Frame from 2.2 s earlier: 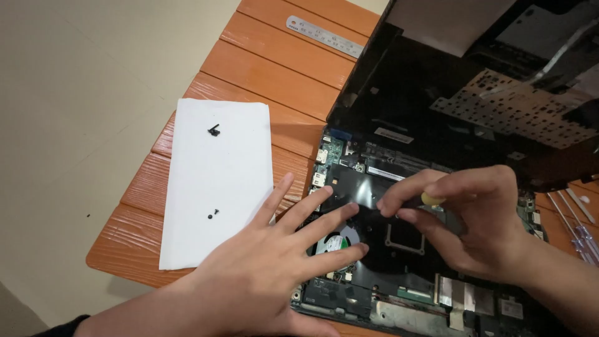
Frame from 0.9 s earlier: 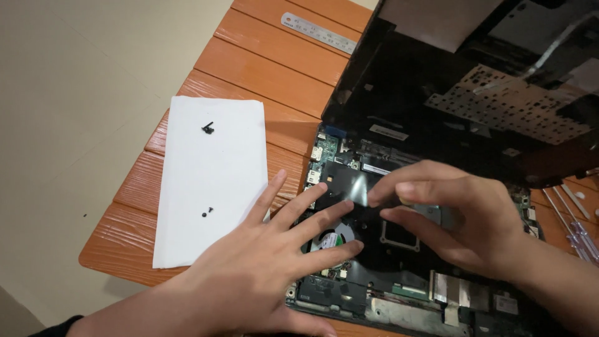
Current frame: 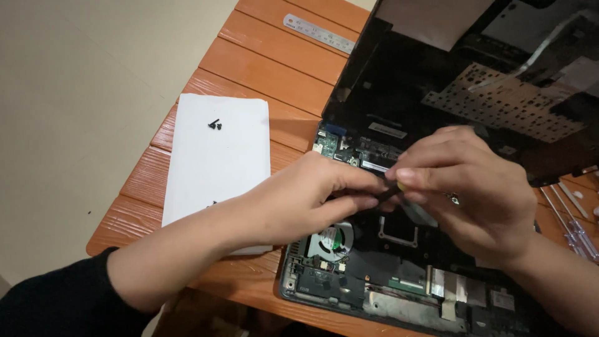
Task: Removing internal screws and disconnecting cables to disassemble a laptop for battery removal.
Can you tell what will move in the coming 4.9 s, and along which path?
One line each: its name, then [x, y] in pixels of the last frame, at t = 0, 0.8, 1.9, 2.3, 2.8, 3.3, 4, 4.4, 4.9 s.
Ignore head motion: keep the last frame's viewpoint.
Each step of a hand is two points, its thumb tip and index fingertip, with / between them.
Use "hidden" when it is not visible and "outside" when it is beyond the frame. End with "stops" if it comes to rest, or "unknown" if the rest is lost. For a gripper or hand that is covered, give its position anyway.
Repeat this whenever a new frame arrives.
black screwdriver with yellow cap: [387, 193] [383, 202] [381, 202] [381, 206] [379, 204] [384, 204] [383, 199] [388, 194] [376, 203]
left hand: [371, 204]/[401, 201] [380, 217]/[371, 208] [362, 224]/[374, 210] [368, 219]/[363, 210] [359, 216]/[365, 209] [361, 222]/[365, 211] [373, 205]/[395, 196] [388, 198]/[408, 194] [363, 213]/[387, 177]
right hand: [406, 193]/[401, 182] [399, 206]/[395, 200] [405, 205]/[407, 185] [408, 211]/[407, 191] [374, 227]/[399, 185] [380, 218]/[377, 208] [410, 208]/[403, 193] [419, 192]/[403, 181] [369, 231]/[379, 193]

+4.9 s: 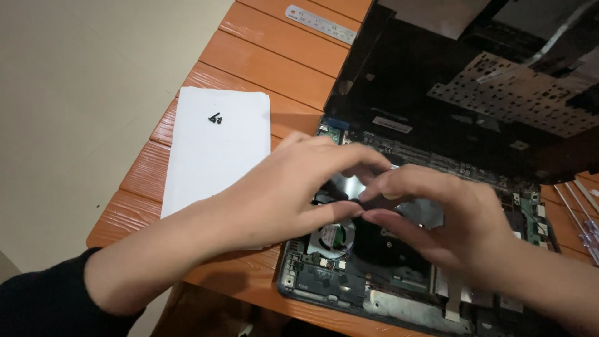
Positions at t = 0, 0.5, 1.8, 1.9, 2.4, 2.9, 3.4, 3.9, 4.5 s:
black screwdriver with yellow cap: [378, 199] [376, 200] [371, 221] [371, 219] [394, 193] [399, 193] [398, 194] [398, 194] [393, 211]
left hand: [364, 209]/[389, 172] [326, 209]/[348, 173] [181, 229]/[193, 212] [192, 261]/[217, 228] [282, 309]/[310, 270] [278, 317]/[307, 268] [279, 313]/[307, 266] [278, 314]/[307, 267] [284, 302]/[308, 267]
right hand: [370, 228]/[381, 189] [360, 235]/[381, 181] [375, 232]/[381, 224] [374, 233]/[382, 223] [377, 223]/[383, 157] [370, 222]/[392, 195] [372, 217]/[390, 196] [372, 219]/[388, 194] [369, 229]/[379, 215]

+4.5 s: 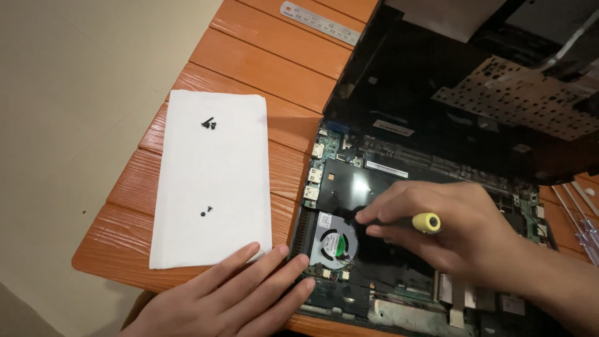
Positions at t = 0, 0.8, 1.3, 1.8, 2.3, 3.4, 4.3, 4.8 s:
black screwdriver with yellow cap: [398, 222] [410, 217] [451, 214] hidden hidden hidden [358, 201] [354, 203]
left hand: [286, 319]/[310, 281] [282, 326]/[310, 282] [283, 330]/[311, 285] [282, 322]/[311, 286] [278, 327]/[308, 287] stops
right hand: [373, 240]/[383, 226] [376, 236]/[365, 225] [422, 239]/[390, 230] [461, 236]/[419, 236] [398, 233]/[405, 245] [380, 219]/[409, 240] [374, 214]/[408, 241] [379, 215]/[403, 237]

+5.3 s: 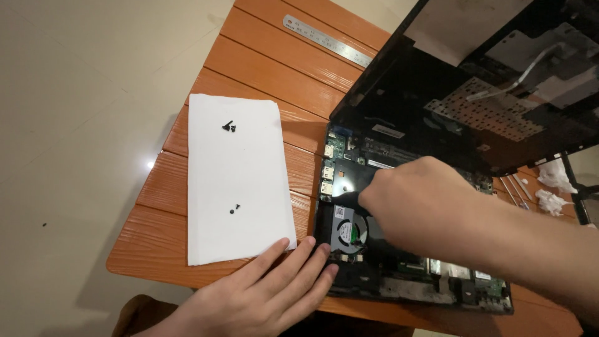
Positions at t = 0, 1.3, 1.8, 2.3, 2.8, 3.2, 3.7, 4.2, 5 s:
black screwdriver with yellow cap: [358, 198] [415, 209] hidden hidden hidden [432, 220] [436, 219] [442, 232] [453, 256]
left hand: [310, 305]/[333, 270] [309, 308]/[332, 268] [334, 336]/[350, 253] [391, 310]/[395, 211] [387, 314]/[397, 223] [387, 311]/[394, 223] [391, 317]/[399, 245] [389, 316]/[397, 246] [387, 308]/[395, 245]
right hand: [403, 208]/[402, 225] [382, 219]/[384, 193] [448, 193]/[441, 157] [474, 207]/[438, 169] [484, 215]/[460, 203] [480, 233]/[453, 227] [475, 236]/[441, 221] [504, 269]/[468, 254] [481, 291]/[458, 254]

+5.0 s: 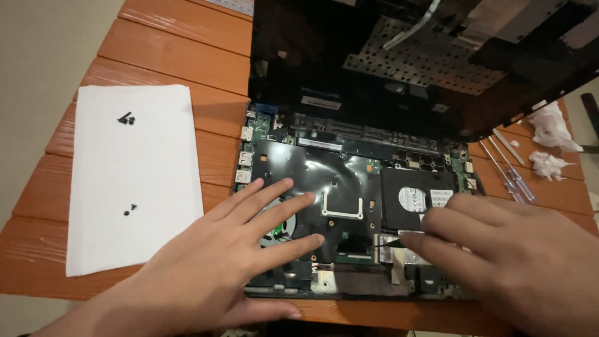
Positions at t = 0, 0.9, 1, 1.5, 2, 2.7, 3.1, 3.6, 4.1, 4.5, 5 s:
black screwdriver with yellow cap: [407, 243] [398, 246] [398, 246] hidden hidden [413, 254] [410, 248] [400, 244] [393, 252] [398, 244] [405, 243]
left hand: [304, 314]/[323, 238] [301, 306]/[321, 238] [301, 307]/[320, 236] [338, 270]/[345, 220] [369, 235]/[435, 187] [402, 264]/[402, 223] [404, 259]/[408, 250] [372, 254]/[371, 238] [367, 256]/[372, 249] [372, 259]/[373, 249] [370, 249]/[392, 210]
right hand: [439, 283]/[413, 241] outside/[402, 244] outside/[402, 245] [407, 280]/[387, 247] [424, 276]/[385, 259] [412, 270]/[464, 267] [418, 258]/[459, 255] [399, 258]/[395, 233] [385, 268]/[414, 266] [403, 263]/[399, 238] [383, 260]/[397, 245]

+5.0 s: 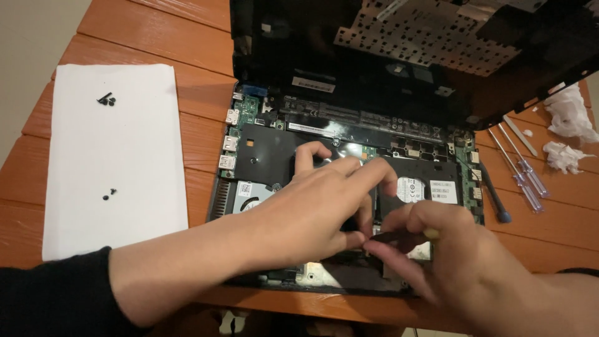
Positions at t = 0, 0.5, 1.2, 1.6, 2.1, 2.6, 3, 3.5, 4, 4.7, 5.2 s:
black screwdriver with yellow cap: [399, 237] [388, 241] [387, 239] [407, 232] [407, 238] [405, 235] [411, 234] [416, 236] hidden hidden hidden
left hand: [361, 242]/[385, 201] [352, 239]/[373, 208] [354, 236]/[378, 191] [313, 185]/[333, 155] [323, 201]/[337, 185] [360, 211]/[363, 204] [395, 214]/[428, 212] [403, 201]/[431, 223] [402, 209]/[430, 227] [403, 233]/[421, 273] [441, 250]/[434, 278]
right hand: [376, 253]/[391, 238] [376, 256]/[363, 233] [387, 260]/[382, 243] [383, 256]/[401, 193] [384, 254]/[391, 233] [383, 254]/[400, 234] [398, 252]/[391, 225] [395, 248]/[397, 232] [402, 240]/[421, 244] [378, 267]/[373, 237] [393, 263]/[375, 241]

